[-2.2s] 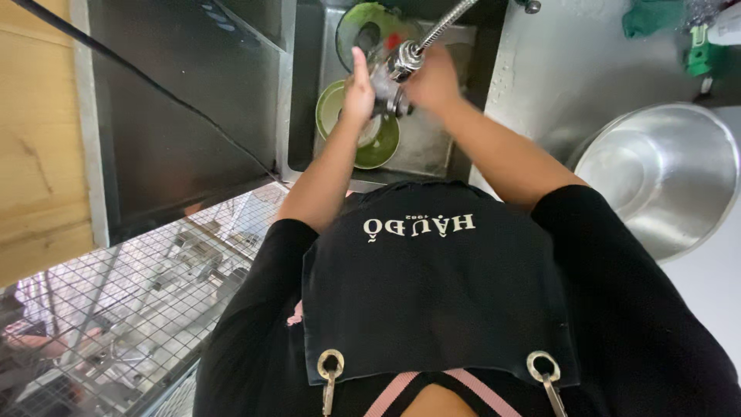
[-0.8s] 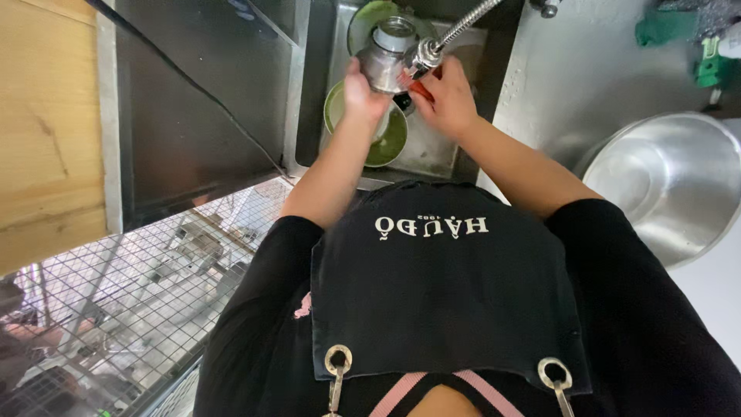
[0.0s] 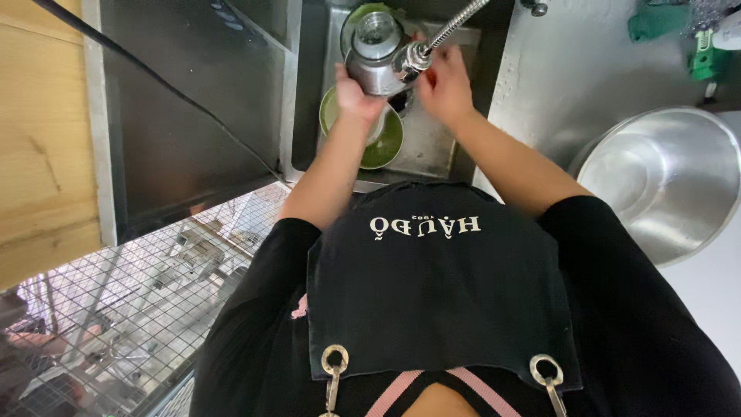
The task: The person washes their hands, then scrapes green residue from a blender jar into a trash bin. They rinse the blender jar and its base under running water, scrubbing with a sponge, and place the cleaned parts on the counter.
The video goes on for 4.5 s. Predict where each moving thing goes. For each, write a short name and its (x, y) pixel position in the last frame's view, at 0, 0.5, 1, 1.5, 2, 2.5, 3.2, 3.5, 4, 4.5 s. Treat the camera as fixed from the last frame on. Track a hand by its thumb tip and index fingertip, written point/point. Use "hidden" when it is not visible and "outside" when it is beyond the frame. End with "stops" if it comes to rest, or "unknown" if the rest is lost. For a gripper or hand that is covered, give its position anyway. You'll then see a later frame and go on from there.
steel cone-shaped juicer strainer: (377, 58) (391, 97) (384, 70) (389, 90) (381, 71) (347, 79) (379, 102) (367, 94) (380, 78) (396, 99)
red scrubbing brush: (424, 76) (384, 70) (425, 14) (407, 28) (372, 56) (379, 60) (550, 53) stops
left hand: (337, 52)/(373, 34) (342, 36)/(397, 42) (349, 38)/(383, 43) (368, 43)/(381, 45) (352, 44)/(386, 38) (325, 50)/(352, 41) (364, 79)/(379, 92) (336, 65)/(356, 78) (369, 48)/(375, 27) (379, 94)/(375, 84)
right hand: (412, 67)/(410, 39) (384, 80)/(377, 51) (413, 25)/(404, 27) (384, 50)/(392, 38) (377, 82)/(371, 43) (366, 89)/(366, 61) (407, 94)/(419, 73) (378, 96)/(366, 105) (391, 73)/(379, 74) (395, 117)/(401, 74)

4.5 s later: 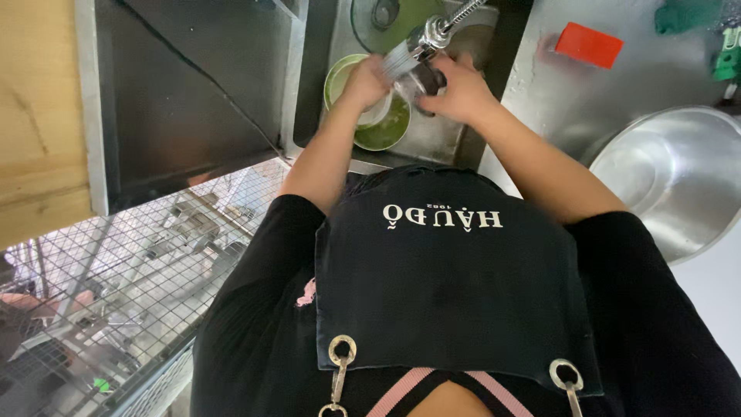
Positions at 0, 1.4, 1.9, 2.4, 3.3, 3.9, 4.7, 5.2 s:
steel cone-shaped juicer strainer: (415, 81) (728, 93) hidden hidden hidden hidden hidden hidden
white plastic juicer bowl: (368, 104) (395, 107) (400, 89) (394, 109) (390, 70) (384, 70) (387, 72) (373, 69)
chrome faucet spray head on flexible hose: (431, 37) (431, 37) (431, 37) (437, 35) (420, 51) (435, 62) (432, 48) (431, 29)
left hand: (396, 74)/(392, 63) (384, 111)/(346, 72) (395, 102)/(365, 59) (393, 88)/(375, 73) (373, 35)/(353, 20) (342, 25)/(335, 34) (368, 46)/(346, 21) (318, 38)/(316, 19)
right hand: (413, 100)/(423, 54) (740, 151)/outside (546, 142)/(563, 101) outside/(429, 10) (432, 22)/(414, 21) (439, 40)/(423, 38) (432, 14)/(419, 15) (432, 3)/(423, 5)

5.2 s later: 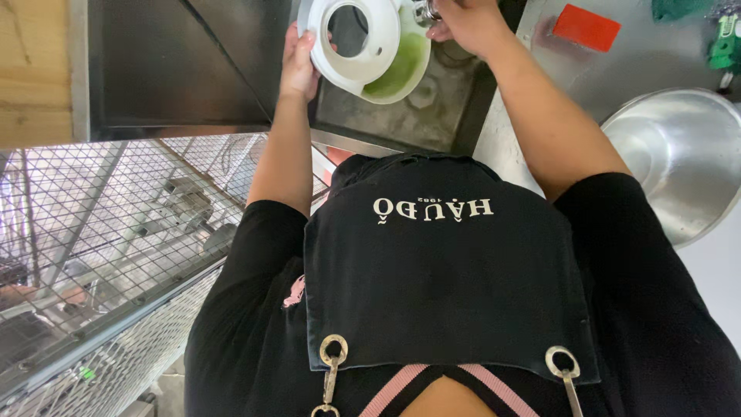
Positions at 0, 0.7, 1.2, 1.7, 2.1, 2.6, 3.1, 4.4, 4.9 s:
white plastic juicer bowl: (365, 46) (394, 45) (417, 49) (397, 39) (405, 39) (413, 45) (408, 37) (399, 27) (417, 47)
chrome faucet spray head on flexible hose: (425, 13) (430, 16) (453, 10) (445, 50) (415, 24) outside outside outside outside
left hand: (315, 22)/(314, 5) (395, 115)/(418, 84) (401, 115)/(428, 109) (392, 87)/(414, 78) (396, 88)/(420, 79) (400, 78)/(388, 20) (346, 2)/outside (399, 5)/outside outside/(376, 6)
right hand: outside (438, 1)/outside outside/(434, 1) (441, 19)/(431, 25) outside outside outside outside (391, 42)/(411, 60)

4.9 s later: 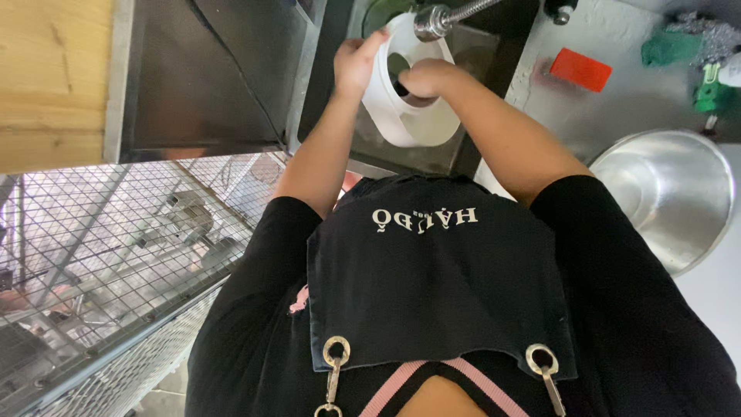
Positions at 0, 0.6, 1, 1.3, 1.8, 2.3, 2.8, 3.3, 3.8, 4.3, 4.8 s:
white plastic juicer bowl: (410, 81) (393, 68) (394, 56) (403, 61) (409, 56) (374, 73) (387, 75) (394, 62) (379, 61) (403, 53) (402, 68)
chrome faucet spray head on flexible hose: (431, 23) (431, 23) (431, 23) (431, 28) (425, 58) (428, 19) (430, 56) (428, 40) (428, 40) (428, 40) (446, 26)
left hand: (387, 18)/(372, 43) (383, 40)/(391, 55) (341, 22)/(376, 31) (355, 30)/(391, 41) (347, 21)/(383, 36) (313, 36)/(351, 59) (344, 25)/(378, 42) (349, 12)/(381, 27) outside/(367, 15) (401, 35)/(404, 38) (387, 120)/(404, 88)
right hand: (385, 77)/(405, 93) (399, 24)/(375, 35) (383, 104)/(383, 79) (418, 31)/outside (396, 74)/(405, 35) (391, 19)/(406, 15) (406, 74)/(411, 31) (384, 109)/(384, 104) (404, 90)/(397, 78) (412, 62)/(424, 22) (418, 40)/(437, 10)

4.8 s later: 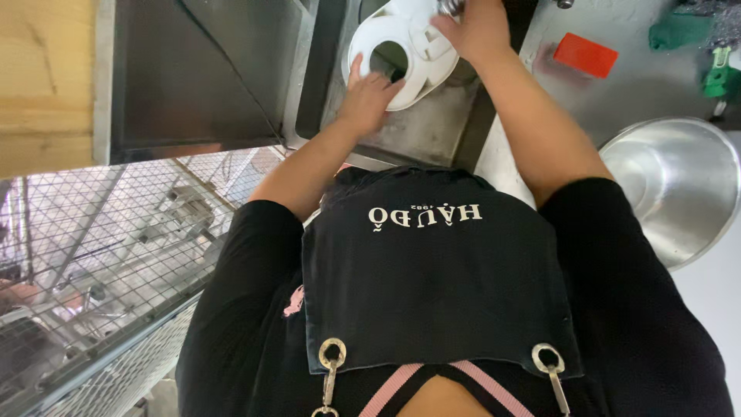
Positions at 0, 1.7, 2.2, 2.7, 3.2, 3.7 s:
chrome faucet spray head on flexible hose: (450, 7) hidden hidden (401, 36) (410, 57) (405, 32)
left hand: (389, 112)/(407, 76) outside unknown

